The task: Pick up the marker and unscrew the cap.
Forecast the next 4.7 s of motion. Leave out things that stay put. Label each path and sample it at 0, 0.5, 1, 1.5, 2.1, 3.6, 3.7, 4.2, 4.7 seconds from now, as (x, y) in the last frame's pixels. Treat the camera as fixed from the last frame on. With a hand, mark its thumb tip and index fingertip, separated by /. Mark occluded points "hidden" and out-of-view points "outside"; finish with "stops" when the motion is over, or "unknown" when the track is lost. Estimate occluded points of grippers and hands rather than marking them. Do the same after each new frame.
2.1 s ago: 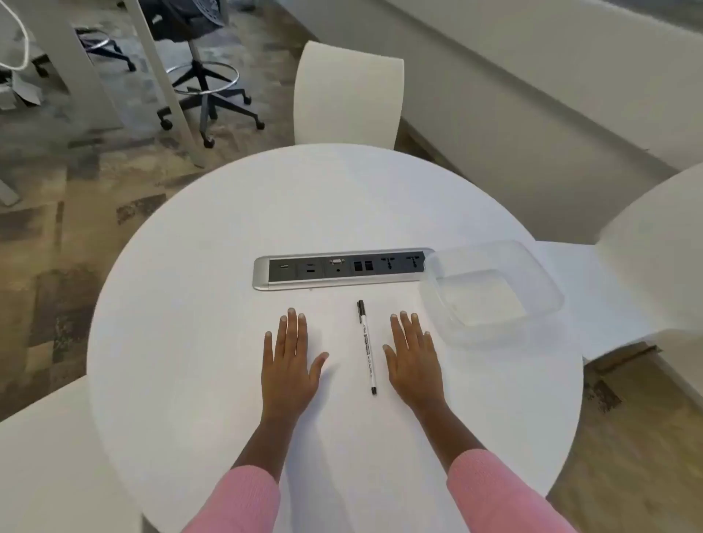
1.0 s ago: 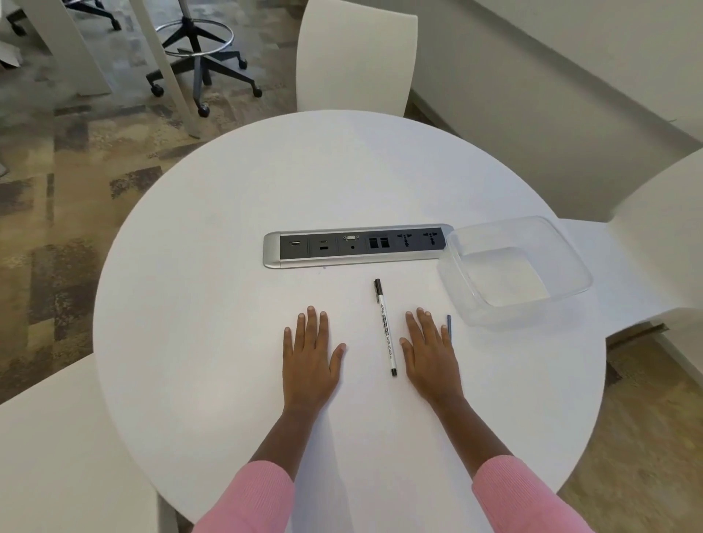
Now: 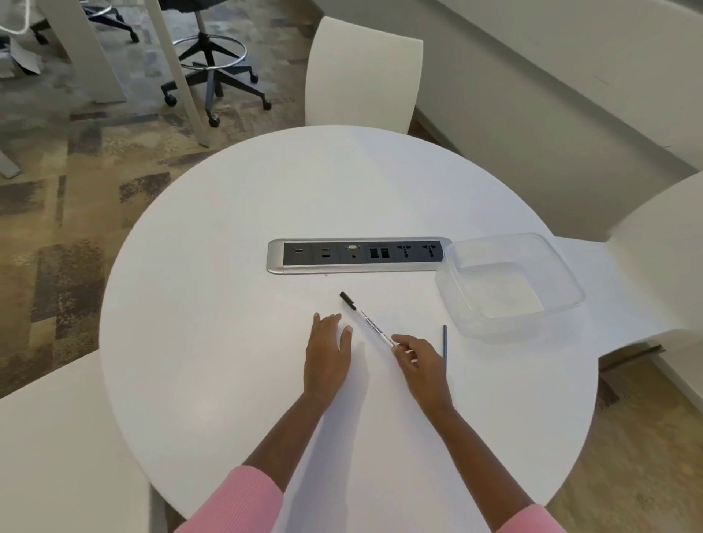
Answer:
white marker with black cap: (376, 327) (373, 325) (363, 325) (364, 318) (362, 306) (349, 305) (353, 295) (367, 289) (362, 294)
left hand: (343, 326)/(337, 312) (349, 317)/(352, 315) (389, 318)/(395, 315) (402, 314)/(409, 314) (401, 307)/(408, 313) (322, 279)/(332, 289) (324, 272)/(341, 275) (364, 279)/(375, 275) (364, 283)/(369, 290)
right hand: (399, 346)/(393, 336) (428, 336)/(421, 323) (429, 335)/(425, 325) (431, 333)/(437, 337) (418, 324)/(428, 339) (407, 324)/(415, 351) (418, 317)/(412, 339) (441, 288)/(436, 287) (432, 293)/(441, 321)

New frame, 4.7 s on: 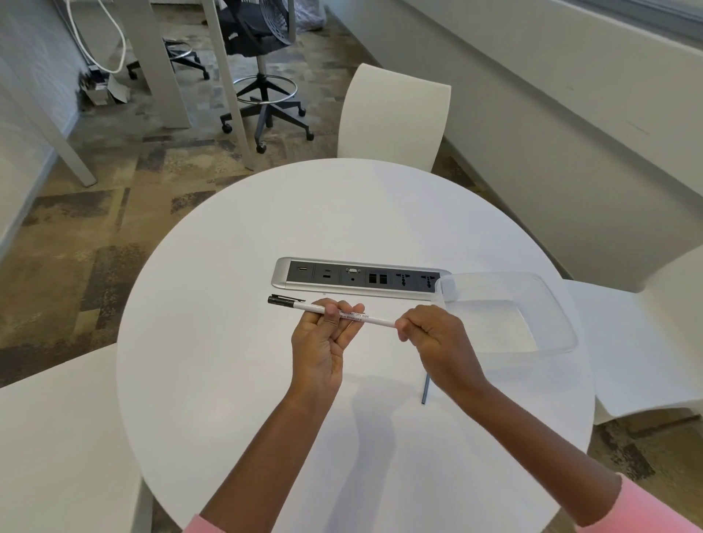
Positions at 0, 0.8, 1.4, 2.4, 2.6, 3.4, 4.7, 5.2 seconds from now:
white marker with black cap: (336, 312) (343, 303) (343, 313) (342, 310) (344, 314) (345, 314) (345, 311) (353, 315)
left hand: (339, 302)/(339, 308) (341, 290)/(345, 293) (342, 299)/(346, 306) (338, 296)/(344, 302) (342, 301)/(347, 307) (341, 301)/(347, 305) (341, 296)/(349, 301) (350, 300)/(356, 307)
right hand: (399, 318)/(401, 345) (408, 312)/(413, 316) (397, 331)/(408, 353) (406, 324)/(404, 346) (404, 335)/(408, 348) (411, 320)/(420, 331) (414, 325)/(419, 336) (410, 343)/(421, 360)

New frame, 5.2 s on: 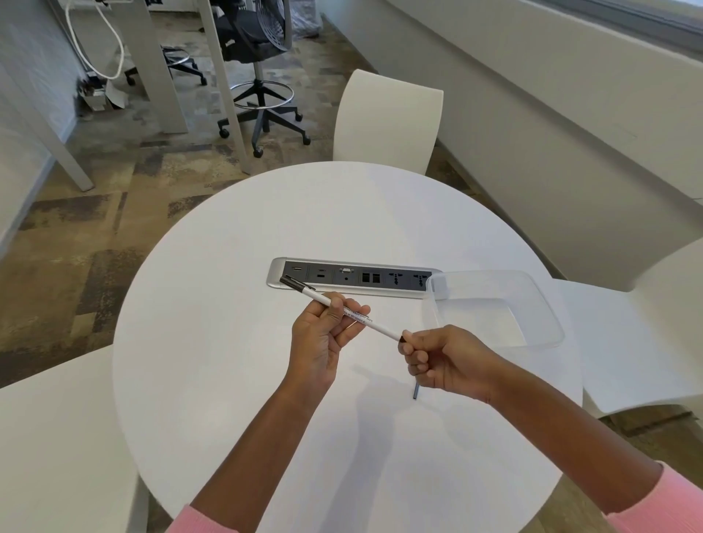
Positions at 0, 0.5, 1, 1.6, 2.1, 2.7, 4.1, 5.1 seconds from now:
right hand: (398, 336)/(408, 351) (397, 327)/(401, 321) (399, 323)/(399, 348) (403, 312)/(394, 324) (401, 329)/(397, 326) (396, 333)/(392, 353) (382, 335)/(391, 360) (397, 346)/(403, 353)

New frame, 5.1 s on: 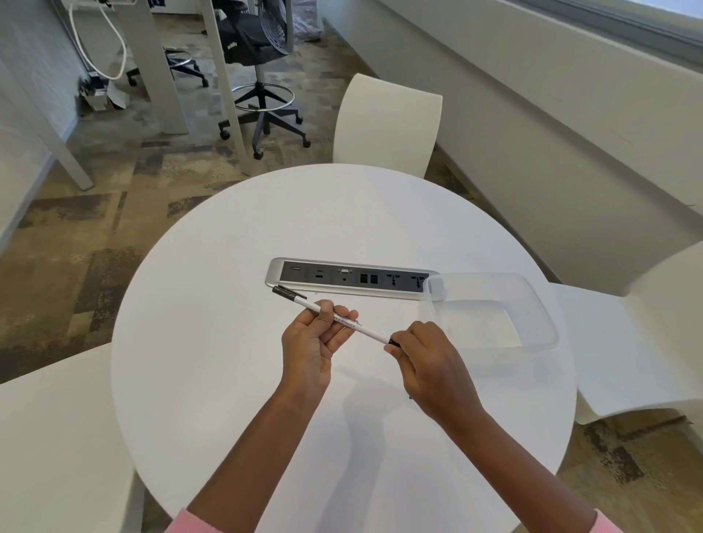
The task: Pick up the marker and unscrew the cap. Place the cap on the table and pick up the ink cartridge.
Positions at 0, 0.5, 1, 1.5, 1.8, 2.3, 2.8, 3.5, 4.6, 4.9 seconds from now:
white marker with black cap: (335, 316) (251, 295) (286, 298) (298, 306) (299, 312) (296, 317) (330, 350) (384, 324) (390, 340) (375, 349)
short black marker end plug: hidden (451, 346) (408, 352) (390, 356) (389, 362) (389, 363) (380, 358) stops
left hand: (330, 304)/(337, 306) (258, 287)/(259, 286) (285, 287)/(291, 289) (297, 297)/(302, 298) (300, 306)/(304, 303) (298, 312)/(301, 310) (333, 340)/(340, 343) (321, 338)/(363, 348) (325, 349)/(320, 331) (325, 370)/(315, 340)
right hand: (394, 345)/(399, 352) (453, 337)/(460, 358) (417, 354)/(408, 368) (396, 363)/(396, 362) (396, 368)/(396, 361) (392, 373)/(391, 366) (355, 353)/(346, 366) (356, 334)/(351, 328) (378, 349)/(371, 349) (365, 352)/(359, 353)

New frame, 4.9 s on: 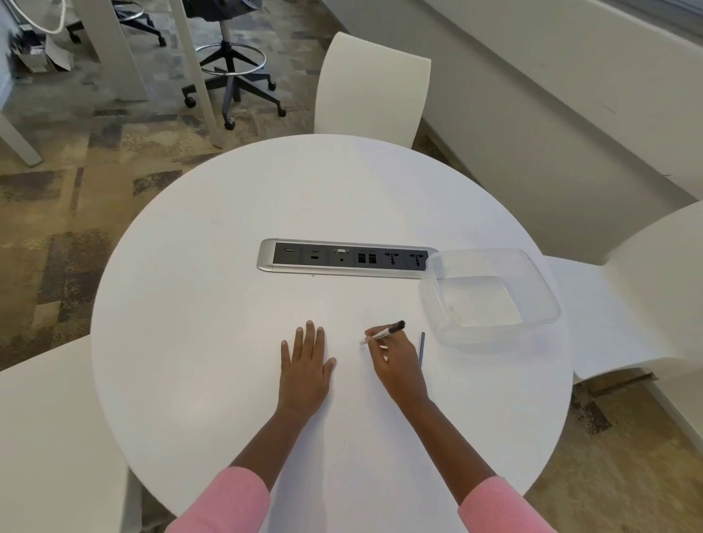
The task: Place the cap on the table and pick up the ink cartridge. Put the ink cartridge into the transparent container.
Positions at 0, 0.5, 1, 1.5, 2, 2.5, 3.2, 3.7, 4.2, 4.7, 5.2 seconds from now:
white marker with black cap: (382, 333) (380, 331) (383, 324) (370, 341) (390, 318) (379, 314) (372, 340) stops
black ink cartridge: hidden hidden hidden hidden (349, 341) (352, 369) (352, 369) (350, 359) (358, 340) (477, 275) (474, 299)
left hand: (329, 356)/(316, 325) (328, 363)/(317, 344) (324, 362)/(312, 333) (323, 359)/(312, 334) (324, 358)/(312, 335) (324, 358)/(312, 334) (324, 360)/(312, 331) (324, 362)/(312, 333) (323, 359)/(312, 337) (355, 335)/(338, 336) (361, 333)/(338, 330)
right hand: (373, 336)/(366, 338) (370, 337)/(366, 338) (381, 325)/(376, 322) (370, 343)/(367, 343) (383, 318)/(377, 319) (373, 312)/(377, 314) (365, 337)/(376, 331) (346, 356)/(349, 345) (363, 341)/(360, 330) (483, 274)/(477, 270) (486, 297)/(479, 298)

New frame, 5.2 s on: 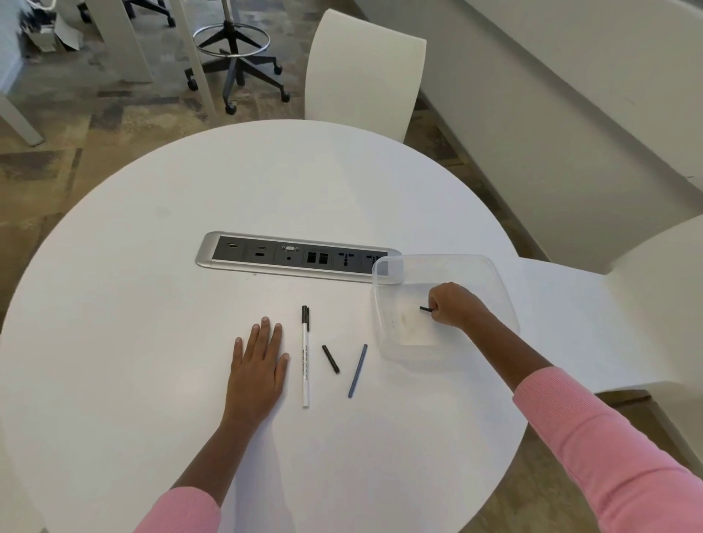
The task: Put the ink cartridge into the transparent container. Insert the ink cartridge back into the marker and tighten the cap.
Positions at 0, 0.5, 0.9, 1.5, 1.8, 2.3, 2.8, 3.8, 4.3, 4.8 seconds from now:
white marker with black cap: (305, 356) (305, 356) (305, 356) (299, 350) (281, 339) (266, 344) (250, 345) (256, 352) (259, 353) (263, 342)
blue ink cartridge: (357, 370) (357, 370) (357, 370) (357, 370) (357, 370) (357, 370) (362, 364) (325, 339) (326, 337) hidden
left hand: (285, 343)/(274, 336) (284, 345)/(275, 333) (277, 357)/(273, 340) (263, 362)/(261, 329) (273, 352)/(282, 342) (272, 341)/(279, 342) (263, 341)/(262, 342) (267, 345)/(268, 347) (272, 346)/(273, 348) (270, 336)/(274, 337)
right hand: (442, 308)/(436, 309) (440, 276)/(434, 275) (350, 308)/(342, 306) (306, 365)/(307, 354) (289, 357)/(290, 350) (329, 361)/(322, 356) (370, 383)/(375, 368) (322, 339)/(317, 334) (316, 339)/(312, 332) (301, 322)/(292, 314)

